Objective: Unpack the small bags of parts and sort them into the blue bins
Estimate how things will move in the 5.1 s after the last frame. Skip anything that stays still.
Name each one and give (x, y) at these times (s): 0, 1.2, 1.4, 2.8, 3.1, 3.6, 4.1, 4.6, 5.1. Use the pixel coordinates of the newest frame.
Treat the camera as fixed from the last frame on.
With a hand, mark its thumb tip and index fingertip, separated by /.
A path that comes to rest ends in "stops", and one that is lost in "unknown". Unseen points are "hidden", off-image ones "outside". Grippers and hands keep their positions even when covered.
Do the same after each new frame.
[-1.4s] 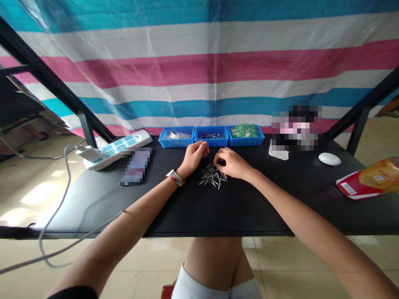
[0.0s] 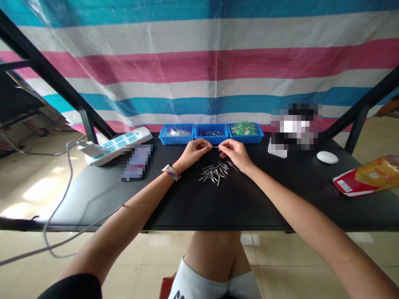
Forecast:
silver metal pin: (198, 164) (198, 164) hidden (215, 145) (214, 147) (216, 146) (215, 146) (223, 135) hidden
left hand: (214, 147)/(211, 149) (197, 134)/(199, 143) (196, 135)/(198, 143) (212, 143)/(208, 147) (212, 145)/(208, 149) (214, 148)/(210, 150) (213, 143)/(209, 152) (209, 141)/(208, 150) (209, 143)/(208, 150)
right hand: (217, 146)/(220, 148) (205, 156)/(199, 158) (201, 159)/(198, 162) (217, 144)/(221, 146) (218, 144)/(220, 147) (219, 143)/(222, 145) (218, 146)/(222, 146) (226, 137)/(223, 137) (231, 164)/(229, 164)

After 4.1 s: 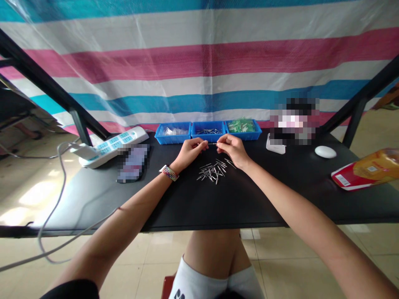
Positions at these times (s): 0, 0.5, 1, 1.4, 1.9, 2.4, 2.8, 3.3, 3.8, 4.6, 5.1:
silver metal pin: (212, 144) (220, 133) hidden hidden hidden hidden hidden hidden hidden hidden hidden
silver metal pin: hidden hidden hidden (225, 148) (212, 144) (212, 144) (212, 144) (211, 140) hidden hidden hidden
silver metal pin: hidden hidden hidden (231, 165) (231, 165) (231, 165) (231, 165) (231, 165) (231, 165) (221, 150) (212, 145)
right hand: (215, 144)/(219, 144) (223, 135)/(221, 135) (229, 161)/(227, 161) (220, 152)/(218, 149) (216, 141)/(218, 143) (215, 143)/(219, 143) (214, 141)/(218, 146) (215, 140)/(218, 140) (225, 158)/(225, 158) (219, 146)/(223, 145) (214, 142)/(221, 143)

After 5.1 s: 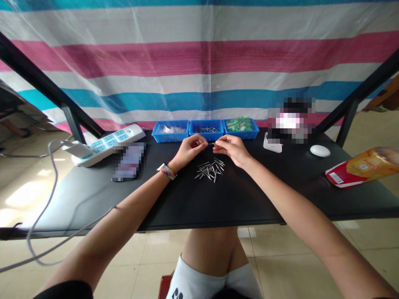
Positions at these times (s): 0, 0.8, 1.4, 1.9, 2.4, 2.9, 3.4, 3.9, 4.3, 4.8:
silver metal pin: (211, 144) (212, 143) (210, 143) (206, 146) (208, 145) (210, 144) (211, 143) (211, 141) (212, 141) (214, 130)
left hand: (210, 144)/(206, 146) (209, 144)/(205, 145) (208, 139)/(204, 149) (205, 140)/(203, 149) (200, 147)/(203, 146) (198, 148)/(203, 144) (211, 143)/(206, 145) (208, 138)/(204, 148) (209, 141)/(205, 144) (198, 137)/(201, 133)
right hand: (213, 141)/(219, 142) (213, 141)/(216, 144) (212, 144)/(217, 143) (221, 136)/(219, 135) (215, 150)/(211, 152) (215, 149)/(211, 151) (210, 147)/(214, 144) (213, 139)/(216, 142) (214, 137)/(216, 143) (217, 133)/(218, 133)

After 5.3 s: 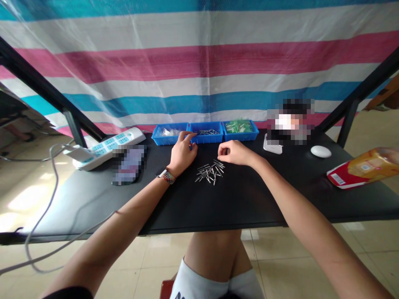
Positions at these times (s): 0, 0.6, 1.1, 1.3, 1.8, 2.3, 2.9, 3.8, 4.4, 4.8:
silver metal pin: (218, 161) (218, 162) (212, 146) (212, 146) (210, 144) (210, 144) (216, 132) hidden hidden hidden
silver metal pin: hidden hidden hidden hidden hidden hidden hidden (218, 161) (210, 147) (210, 144)
left hand: (194, 144)/(198, 135) (194, 144)/(197, 131) (207, 149)/(210, 147) (207, 147)/(208, 148) (207, 147)/(207, 148) (206, 145)/(204, 150) (203, 143)/(203, 151) (205, 145)/(204, 153) (208, 149)/(208, 150) (205, 144)/(205, 148)
right hand: (220, 158)/(221, 159) (223, 163)/(223, 163) (213, 148)/(215, 145) (213, 144)/(215, 143) (211, 143)/(214, 146) (211, 144)/(215, 144) (220, 134)/(218, 132) (225, 162)/(223, 161) (212, 146)/(214, 147) (213, 145)/(215, 145)

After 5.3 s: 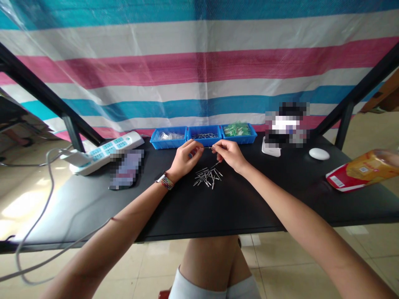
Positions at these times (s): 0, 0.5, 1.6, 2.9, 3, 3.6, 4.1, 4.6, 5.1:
silver metal pin: hidden hidden (214, 160) (208, 147) (208, 147) (208, 147) (216, 134) hidden hidden
right hand: (209, 145)/(213, 150) (209, 147)/(214, 147) (220, 160)/(218, 160) (211, 144)/(212, 148) (211, 144)/(212, 149) (212, 148)/(215, 147) (219, 136)/(222, 137) (208, 164)/(207, 166) (208, 162)/(208, 162)

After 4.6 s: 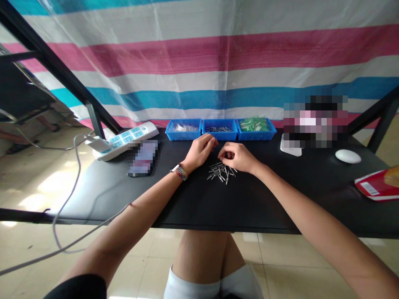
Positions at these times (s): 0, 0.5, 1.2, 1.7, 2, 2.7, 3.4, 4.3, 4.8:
silver metal pin: hidden (218, 155) (223, 142) (223, 143) (223, 143) (223, 143) hidden hidden hidden
left hand: (216, 139)/(217, 147) (218, 139)/(217, 148) (219, 143)/(215, 151) (219, 140)/(217, 148) (220, 144)/(216, 148) (220, 140)/(216, 149) (220, 142)/(215, 149) (220, 147)/(218, 149) (221, 140)/(216, 149)
right hand: (223, 159)/(221, 161) (223, 156)/(223, 156) (228, 141)/(229, 140) (227, 140)/(229, 143) (225, 139)/(230, 147) (226, 144)/(231, 144) (226, 144)/(225, 144) stops

